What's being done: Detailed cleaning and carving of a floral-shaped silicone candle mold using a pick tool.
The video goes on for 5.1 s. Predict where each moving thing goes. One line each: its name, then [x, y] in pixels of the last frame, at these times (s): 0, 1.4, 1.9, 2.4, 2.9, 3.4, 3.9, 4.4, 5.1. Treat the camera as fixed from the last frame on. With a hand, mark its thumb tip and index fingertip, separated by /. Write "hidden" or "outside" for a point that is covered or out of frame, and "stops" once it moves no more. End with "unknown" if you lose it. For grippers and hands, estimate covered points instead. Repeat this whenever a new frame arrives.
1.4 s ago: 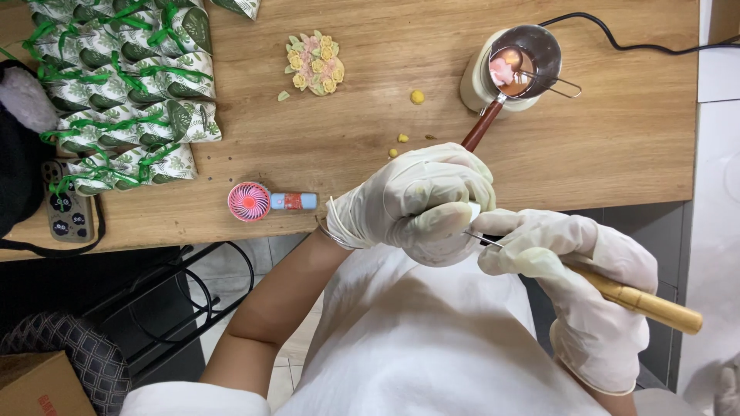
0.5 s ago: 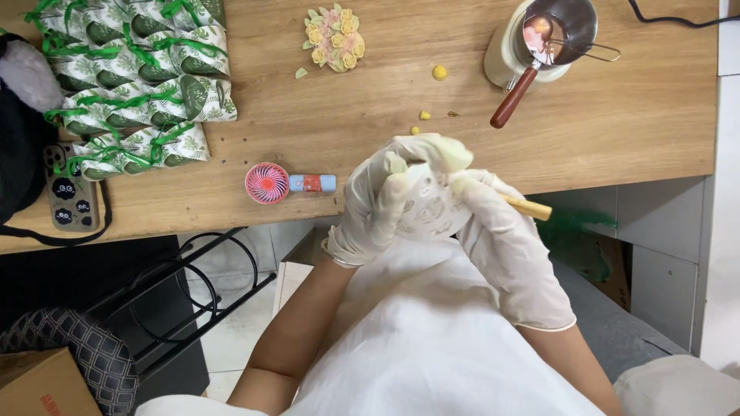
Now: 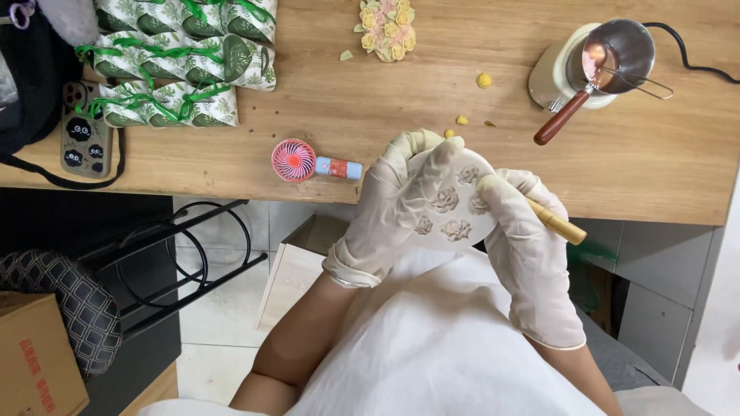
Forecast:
white silicone rose mold: [451, 200] [439, 209] [458, 225] [433, 213] [409, 202] [472, 218] [468, 216] stops
wooden-handled pick tool: [534, 209] [513, 196] [495, 197] [470, 184] [472, 161] [657, 254] [612, 255] [604, 251] [593, 240]
left hand: [446, 155]/[441, 138] [446, 194]/[468, 177] [472, 252]/[464, 224] [429, 201]/[424, 183] [390, 136]/[426, 174] [462, 142]/[490, 203] [459, 138]/[498, 175] [453, 136]/[493, 171] [458, 140]/[491, 174]
right hand: [495, 185]/[494, 183] [478, 190]/[485, 193] [462, 202]/[471, 196] [441, 180]/[467, 171] [472, 165]/[480, 136] [649, 234]/[604, 236] [573, 211]/[556, 225] [564, 212]/[552, 228] [557, 205]/[543, 199]

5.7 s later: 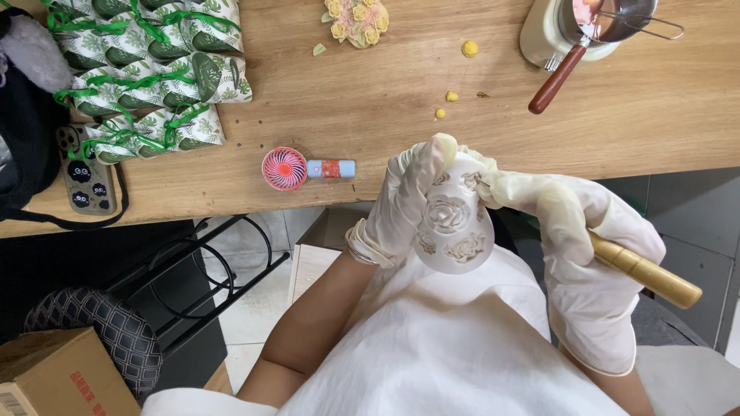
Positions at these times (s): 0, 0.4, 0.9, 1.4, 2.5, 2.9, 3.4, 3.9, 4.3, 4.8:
white silicone rose mold: [454, 214] [450, 213] [449, 215] [448, 216] [436, 231] [438, 231] [440, 220] stops
wooden-handled pick tool: [592, 243] [575, 242] [592, 233] [587, 229] [590, 265] [592, 275] [571, 263] [542, 281] [536, 283] [530, 290]
left hand: [433, 149]/[448, 178] [437, 146]/[457, 173] [434, 152]/[460, 177] [439, 149]/[477, 171] [442, 184]/[469, 194] [450, 194]/[465, 205] [452, 172]/[463, 194] [451, 161]/[452, 191] [442, 158]/[444, 184] [438, 164]/[442, 193]
right hand: [544, 199]/[537, 208] [533, 190]/[516, 196] [549, 188]/[531, 208] [547, 178]/[523, 187] [536, 217]/[501, 239] [547, 220]/[514, 231] [527, 213]/[496, 216] [520, 223]/[490, 221] [498, 230]/[488, 238] [492, 243]/[487, 249]

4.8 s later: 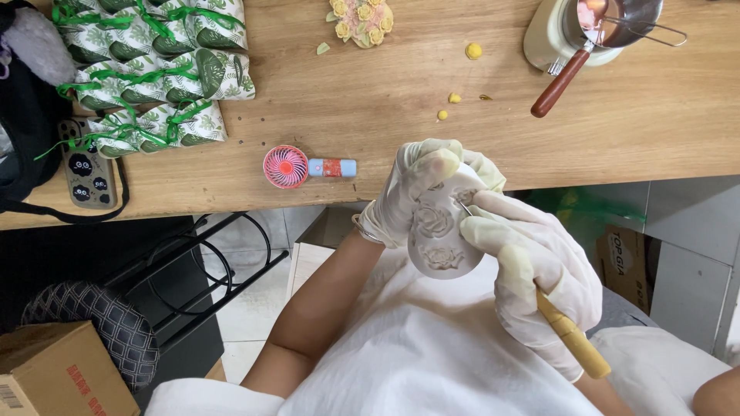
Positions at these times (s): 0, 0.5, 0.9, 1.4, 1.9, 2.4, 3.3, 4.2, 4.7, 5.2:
white silicone rose mold: [445, 222] [443, 222] [442, 235] [445, 234] [447, 234] [450, 222] [468, 218] [468, 217] [462, 216] [460, 223]
wooden-handled pick tool: [534, 290] [567, 272] [586, 287] [592, 285] [555, 311] [588, 300] [558, 288] [565, 270] [542, 270] [598, 283]
left hand: [444, 162]/[446, 192] [446, 162]/[440, 190] [457, 191]/[460, 203] [459, 183]/[453, 199] [455, 181]/[455, 203] [450, 142]/[455, 182] [466, 140]/[489, 173] [468, 140]/[488, 159] [461, 148]/[482, 154] [478, 152]/[487, 180]
right hand: [497, 243]/[491, 248] [522, 222]/[493, 228] [519, 230]/[495, 240] [552, 235]/[514, 241] [528, 251]/[504, 256] [553, 247]/[516, 253] [542, 229]/[524, 233] [539, 218]/[509, 212] [514, 218]/[504, 233] [591, 233]/[550, 223]

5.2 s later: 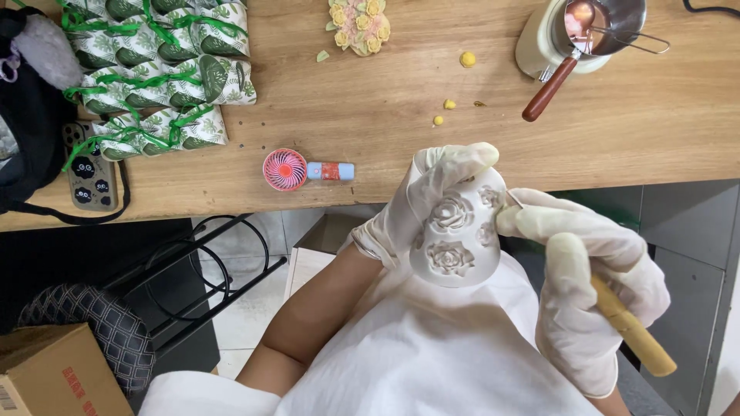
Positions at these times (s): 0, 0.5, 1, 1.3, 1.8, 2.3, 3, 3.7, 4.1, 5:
white silicone rose mold: [458, 225] [463, 222] [466, 222] [449, 214] [441, 263] [447, 250] [447, 245] [427, 210] [451, 175] [463, 197]
wooden-handled pick tool: [591, 281] [570, 275] [546, 275] [591, 289] [635, 301] [614, 292] [631, 282] [583, 233] [563, 212] [567, 175]
left hand: [475, 157]/[484, 184] [470, 155]/[494, 160] [464, 157]/[489, 157] [457, 151]/[479, 178] [484, 198]/[472, 219] [492, 224]/[488, 217] [483, 218]/[475, 221] [426, 133]/[436, 167] [432, 134]/[440, 145] [457, 170]/[467, 172]
right hand: [583, 232]/[545, 223] [541, 227]/[518, 223] [527, 226]/[516, 215] [556, 241]/[536, 229] [592, 276]/[541, 263] [615, 256]/[544, 238] [578, 276]/[555, 261] [546, 200]/[531, 189] [541, 171]/[521, 162] [508, 160]/[522, 147]

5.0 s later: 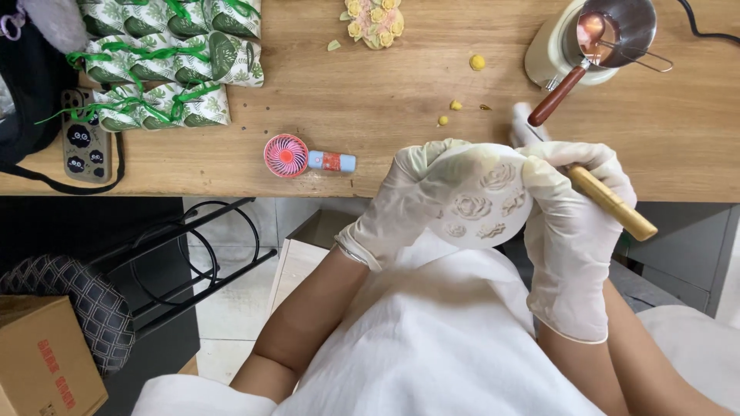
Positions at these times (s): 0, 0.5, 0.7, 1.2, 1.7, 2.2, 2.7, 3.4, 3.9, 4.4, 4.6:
white silicone rose mold: [480, 198] [480, 220] [458, 217] [403, 218] [450, 216] [521, 197] [594, 165] [660, 144] [627, 170] [616, 173] [621, 173]
wooden-handled pick tool: [587, 184] [568, 178] [529, 177] [463, 182] [555, 186] [616, 208] [666, 192] outside outside outside outside
left hand: [477, 170]/[485, 173] [487, 203]/[510, 191] [477, 234]/[476, 217] [411, 220]/[408, 206] [421, 180]/[436, 194] [503, 153]/[502, 170] [649, 168]/[624, 150] [702, 68]/[677, 125] [666, 102]/[666, 136] [649, 106]/[654, 129] [657, 106]/[660, 128]
right hand: [529, 164]/[544, 153] [515, 163]/[517, 149] [474, 169]/[472, 160] [430, 176]/[437, 174] [513, 172]/[506, 164] [609, 175]/[579, 179] [623, 170]/[618, 158] outside outside outside outside

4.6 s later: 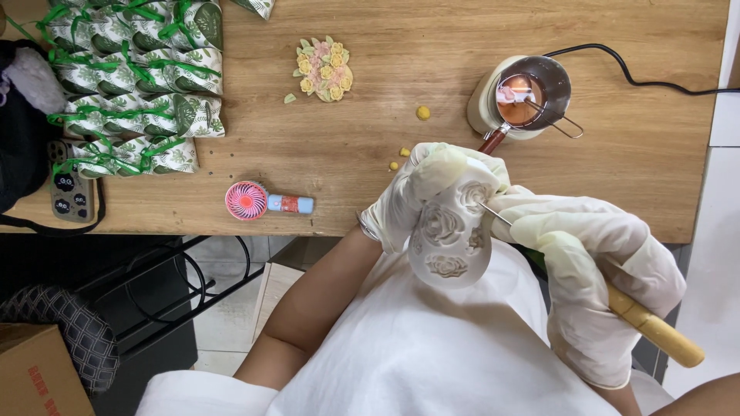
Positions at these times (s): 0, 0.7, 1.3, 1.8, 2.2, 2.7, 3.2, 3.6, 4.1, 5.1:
white silicone rose mold: [453, 225] [426, 221] [433, 218] [435, 227] [434, 224] [450, 189] [434, 189] [459, 200] [471, 207] [465, 215]
wooden-handled pick tool: [594, 287] [554, 298] [516, 304] [546, 286] [560, 277] [606, 234] [529, 194] [547, 182] [558, 173] [551, 157]
left hand: [461, 173]/[493, 183] [411, 161]/[471, 206] [427, 144]/[482, 180] [437, 168]/[473, 190] [441, 165]/[458, 201] [418, 146]/[473, 166] [411, 182]/[412, 166] [449, 155]/[459, 174] [438, 161]/[462, 162] [439, 149]/[496, 173]
right hand: [545, 230]/[546, 233] [500, 241]/[508, 248] [463, 245]/[483, 241] [486, 231]/[500, 242] [501, 226]/[521, 234] [576, 198]/[557, 185] [480, 180]/[497, 177] [497, 166]/[511, 164] [508, 163]/[521, 160] [490, 161]/[530, 142]

